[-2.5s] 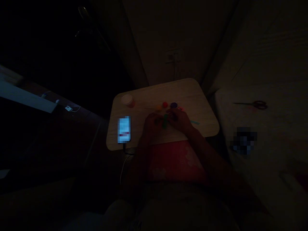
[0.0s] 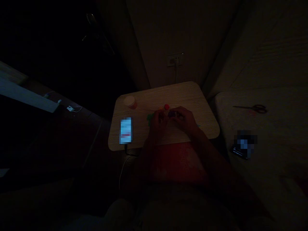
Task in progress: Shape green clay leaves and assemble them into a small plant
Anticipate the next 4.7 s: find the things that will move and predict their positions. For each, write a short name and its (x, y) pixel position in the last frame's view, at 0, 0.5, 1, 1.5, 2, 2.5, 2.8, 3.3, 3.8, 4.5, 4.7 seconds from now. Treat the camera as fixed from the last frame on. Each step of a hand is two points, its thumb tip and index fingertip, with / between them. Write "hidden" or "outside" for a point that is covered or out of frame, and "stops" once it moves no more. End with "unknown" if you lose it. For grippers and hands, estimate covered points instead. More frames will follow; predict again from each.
dark purple clay: (172, 114) (170, 122) (169, 124) (169, 124) (171, 124) (171, 122) (172, 123) (172, 124) (171, 125) (172, 125) (172, 121)
left hand: (167, 117)/(165, 113) (171, 120)/(168, 127) (173, 126)/(171, 123) (172, 123)/(169, 130) (167, 120)/(168, 128) (170, 123)/(172, 122) (176, 126)/(173, 123) (174, 125)/(174, 127) (174, 125)/(173, 125) (172, 125)/(172, 126) (172, 124)/(172, 121)
right hand: (170, 116)/(169, 111) (169, 124)/(169, 126) (173, 121)/(175, 128) (170, 126)/(173, 131) (174, 120)/(175, 128) (174, 123)/(174, 119) (174, 122)/(172, 120) (174, 123)/(173, 124) (174, 124)/(172, 124) (174, 125)/(172, 126) (177, 121)/(176, 118)

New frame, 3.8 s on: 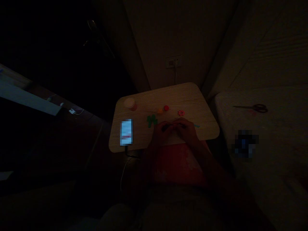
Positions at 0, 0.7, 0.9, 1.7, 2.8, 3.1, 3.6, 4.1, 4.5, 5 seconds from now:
right hand: (174, 125)/(172, 125) (174, 126)/(172, 127) (177, 122)/(176, 119) (173, 125)/(175, 127) (172, 127)/(172, 126) (171, 126)/(172, 128) (172, 126)/(172, 127) (173, 126)/(173, 123) stops

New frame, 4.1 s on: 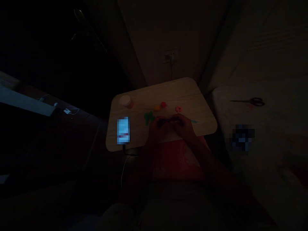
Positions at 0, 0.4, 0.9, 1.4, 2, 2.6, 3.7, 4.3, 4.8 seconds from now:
right hand: (171, 122)/(171, 119) (170, 123)/(169, 120) (170, 123)/(169, 121) (171, 122)/(171, 121) (171, 122)/(170, 120) (171, 122)/(172, 123) (174, 124)/(174, 122) (204, 143)/(204, 139) (245, 146)/(246, 142)

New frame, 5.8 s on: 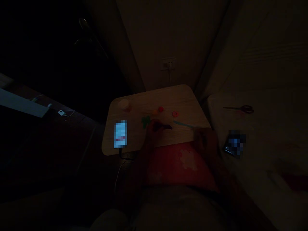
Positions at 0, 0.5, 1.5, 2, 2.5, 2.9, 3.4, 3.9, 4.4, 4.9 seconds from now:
dark purple clay: (164, 126) (166, 128) (166, 126) (166, 126) (179, 122) (175, 122) (174, 121) (168, 124) (168, 123) (168, 121)
left hand: (163, 128)/(160, 124) (164, 129)/(161, 124) (167, 127)/(166, 129) (168, 128)/(166, 129) (162, 124)/(163, 128) (165, 125)/(163, 121) (164, 124)/(164, 125) (167, 127)/(169, 128) (166, 126)/(169, 128) (158, 120)/(162, 121)
right hand: (198, 135)/(196, 132) (172, 133)/(171, 130) (166, 127)/(166, 126) (167, 125)/(168, 127) (179, 116)/(176, 120) (173, 121)/(172, 121) (171, 122)/(170, 119) (167, 128)/(166, 127) (165, 130)/(165, 120) (167, 126)/(167, 122)

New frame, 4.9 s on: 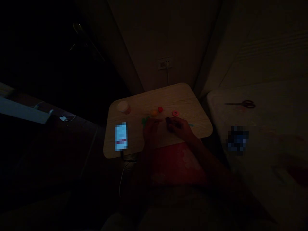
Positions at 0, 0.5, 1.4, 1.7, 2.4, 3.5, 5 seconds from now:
left hand: (158, 121)/(162, 121) (123, 107)/(120, 108) (125, 104)/(124, 106) (126, 106)/(123, 108) (125, 106)/(123, 107) (118, 102)/(114, 104) (170, 119)/(166, 121)
right hand: (168, 126)/(167, 122) (169, 127)/(168, 124) (167, 127)/(166, 123) (167, 127)/(166, 123) (167, 127)/(165, 123) (167, 127)/(166, 124) (172, 121)/(170, 118)

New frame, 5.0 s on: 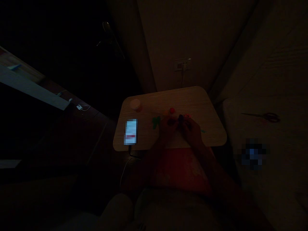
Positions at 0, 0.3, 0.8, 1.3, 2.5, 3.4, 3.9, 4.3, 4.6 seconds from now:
dark purple clay: (180, 119) (179, 120) (179, 122) (178, 124) (178, 126) (180, 125) (180, 127) (179, 124) (179, 124)
left hand: (180, 121)/(176, 122) (180, 121)/(175, 123) (180, 124)/(177, 123) (178, 124)/(178, 123) (177, 125)/(176, 128) (182, 129)/(177, 128) (181, 129)/(178, 132) (180, 127)/(177, 129) (178, 126)/(176, 124)
right hand: (182, 123)/(180, 120) (181, 123)/(179, 120) (183, 121)/(180, 122) (180, 125)/(179, 124) (177, 128)/(178, 130) (179, 126)/(180, 124) (178, 126)/(179, 127) (180, 126)/(180, 122) (180, 126)/(180, 123)

